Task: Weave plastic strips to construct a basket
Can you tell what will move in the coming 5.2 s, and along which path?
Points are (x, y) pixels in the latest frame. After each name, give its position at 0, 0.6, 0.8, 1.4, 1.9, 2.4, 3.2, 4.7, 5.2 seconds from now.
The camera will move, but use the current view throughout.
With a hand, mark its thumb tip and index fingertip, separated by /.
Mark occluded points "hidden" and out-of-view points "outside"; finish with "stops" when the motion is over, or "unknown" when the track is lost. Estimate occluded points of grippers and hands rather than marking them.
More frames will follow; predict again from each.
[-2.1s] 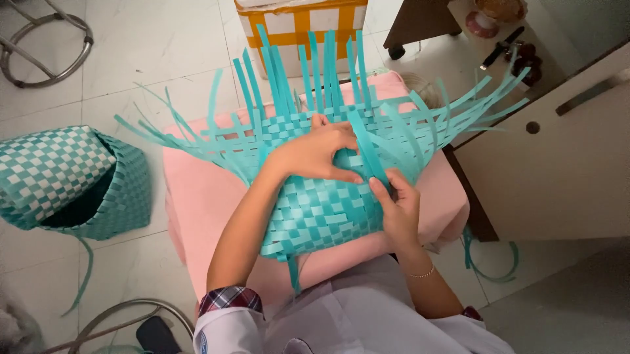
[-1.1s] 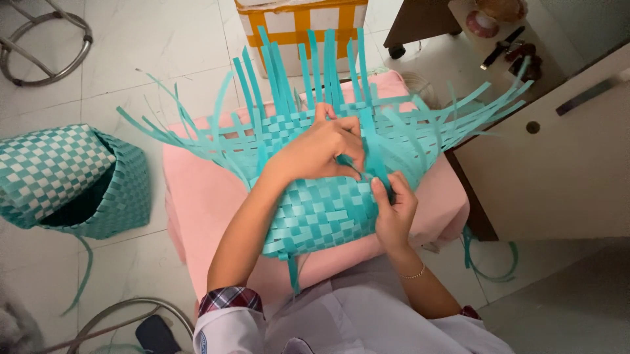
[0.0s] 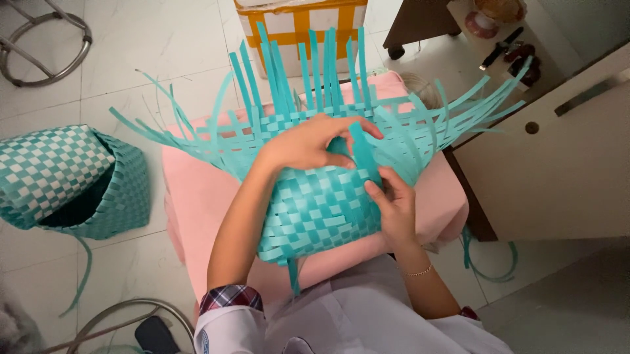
partly woven teal basket with loose strip ends: (318, 174) (318, 174) (310, 174) (344, 172) (364, 168) (368, 149) (365, 138) stops
left hand: (354, 167)/(380, 137) (359, 172)/(386, 120) (290, 130)/(290, 86) (269, 163)/(272, 150) (304, 163)/(308, 162) (317, 178)/(313, 171) (334, 170)/(339, 164) (334, 167)/(343, 153) (332, 170)/(334, 155)
right hand: (371, 183)/(373, 175) (359, 163)/(365, 151) (357, 166)/(362, 161) (420, 161)/(422, 158) (445, 143)/(448, 139) (424, 97)/(428, 90) (412, 115)/(420, 103) (349, 179)/(345, 164) (336, 170)/(342, 154)

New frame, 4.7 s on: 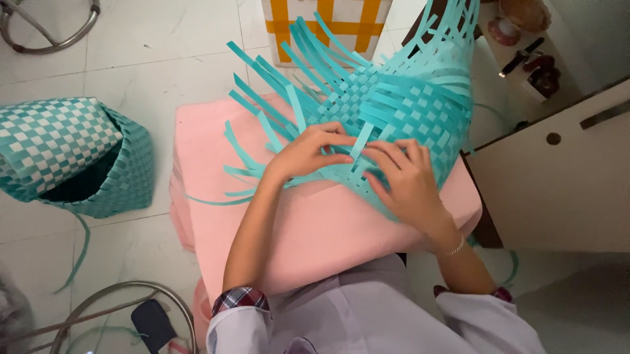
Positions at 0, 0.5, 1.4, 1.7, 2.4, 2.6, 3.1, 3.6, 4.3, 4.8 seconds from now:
left hand: (353, 160)/(364, 146) (351, 162)/(355, 147) (328, 144)/(329, 132) (328, 139)/(329, 127) (333, 140)/(330, 128) (340, 149)/(335, 139) (355, 145)/(360, 136) (354, 151)/(364, 142) (355, 147)/(339, 139) (357, 150)/(357, 142)
right hand: (367, 173)/(365, 156) (353, 163)/(360, 147) (356, 165)/(359, 158) (357, 165)/(358, 158) (360, 160)/(359, 152) (361, 157)/(363, 155) (373, 137)/(363, 143) (365, 149)/(375, 146) (370, 148)/(371, 138) (393, 120)/(398, 107)

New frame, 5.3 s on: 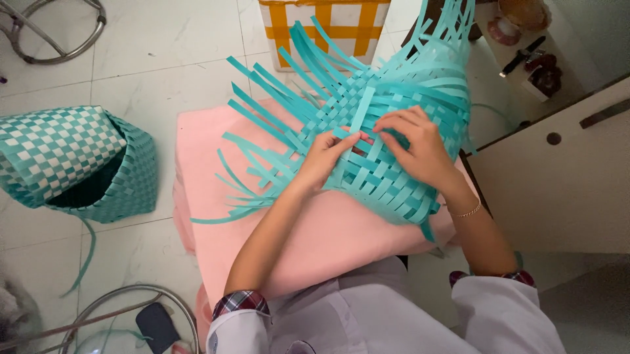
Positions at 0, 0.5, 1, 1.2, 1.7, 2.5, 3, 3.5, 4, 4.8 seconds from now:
partly woven teal basket with loose strip ends: (387, 131) (389, 131) (385, 133) (383, 138) (355, 156) (330, 160) stops
left hand: (360, 133)/(367, 135) (356, 132)/(361, 119) (347, 133)/(351, 132) (345, 145)/(344, 123) (305, 154)/(310, 115) (298, 142)/(291, 130) (289, 142)/(292, 131) (302, 144)/(296, 142) (317, 131)/(300, 140) (316, 128)/(304, 132)
right hand: (383, 131)/(374, 130) (402, 131)/(384, 142) (398, 135)/(377, 149) (388, 149)/(372, 157) (339, 175)/(328, 177) (314, 149)/(314, 133) (315, 136)/(317, 128) (328, 114)/(310, 108) (329, 125)/(311, 98) (341, 124)/(340, 114)

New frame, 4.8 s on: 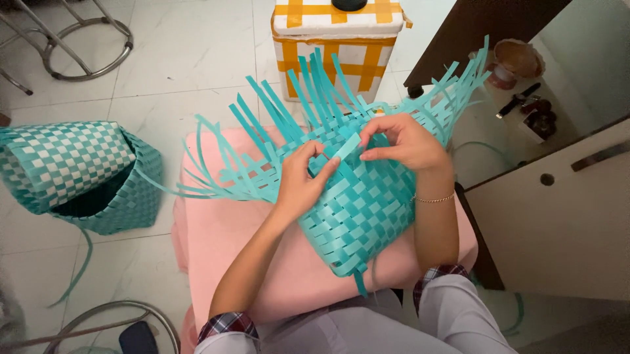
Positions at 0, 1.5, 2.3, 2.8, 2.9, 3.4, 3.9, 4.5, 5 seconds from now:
partly woven teal basket with loose strip ends: (346, 185) (352, 184) (356, 186) (358, 187) stops
left hand: (337, 159)/(325, 162) (342, 158)/(329, 138) (366, 154)/(352, 127) (369, 156)/(353, 135) (368, 158)/(351, 137) (373, 160)/(350, 119) (375, 153)/(359, 111) (372, 154)/(358, 121) (367, 147)/(354, 129)
right hand: (360, 157)/(361, 147) (366, 148)/(370, 148) (375, 151)/(371, 111) (380, 133)/(368, 110) (388, 126)/(377, 103) (383, 151)/(375, 113) (382, 150)/(378, 116) (378, 147)/(376, 142) (378, 151)/(381, 151)

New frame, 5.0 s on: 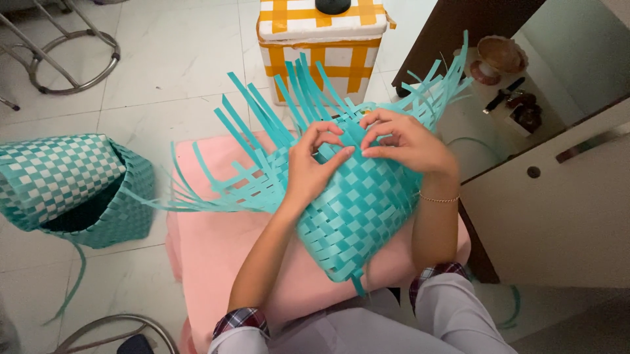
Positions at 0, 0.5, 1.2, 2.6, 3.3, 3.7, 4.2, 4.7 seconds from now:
partly woven teal basket with loose strip ends: (349, 189) (348, 188) (347, 180) (341, 180) (342, 178) (353, 181) (354, 192) (351, 185)
left hand: (353, 148)/(339, 132) (344, 146)/(334, 131) (321, 136)/(298, 159) (285, 201)/(286, 176) (321, 202)/(303, 177) (335, 226)/(315, 186) (370, 245)/(335, 190) (339, 244)/(311, 222)
right hand: (363, 152)/(367, 152) (371, 147)/(372, 149) (380, 144)/(380, 149) (358, 149)/(357, 143) (354, 147)/(356, 141) (389, 155)/(375, 144) (417, 189)/(397, 169) (436, 130)/(417, 127)

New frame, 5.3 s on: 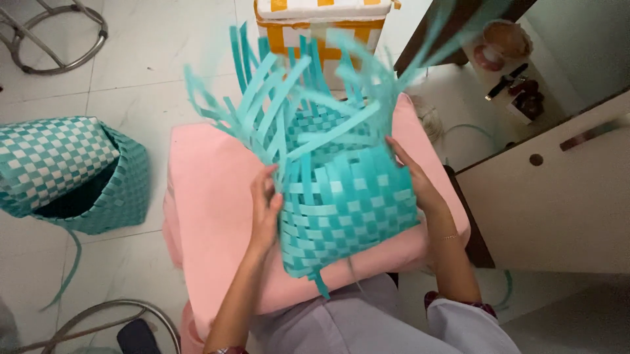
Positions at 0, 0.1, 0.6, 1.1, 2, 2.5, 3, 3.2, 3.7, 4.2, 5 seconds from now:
partly woven teal basket with loose strip ends: (337, 177) (333, 173) (320, 145) (303, 148) (311, 155) (316, 154) (345, 165) (340, 167) (338, 166) (350, 160) (350, 161)
left hand: (280, 192)/(269, 163) (268, 180)/(246, 151) (235, 153)/(213, 138) (210, 171)/(198, 158) (247, 122)/(237, 86) (241, 121)/(230, 87) (309, 193)/(274, 158) (327, 217)/(276, 191) (295, 215)/(255, 199) (336, 222)/(311, 201) (322, 226)/(295, 215)
right hand: (392, 167)/(392, 136) (389, 172)/(386, 139) (401, 114)/(408, 90) (405, 87)/(398, 78) (367, 116)/(364, 85) (398, 110)/(403, 99) (414, 182)/(436, 160) (407, 175)/(425, 152) (376, 212)/(413, 193) (419, 177)/(426, 162) (421, 155)/(432, 148)

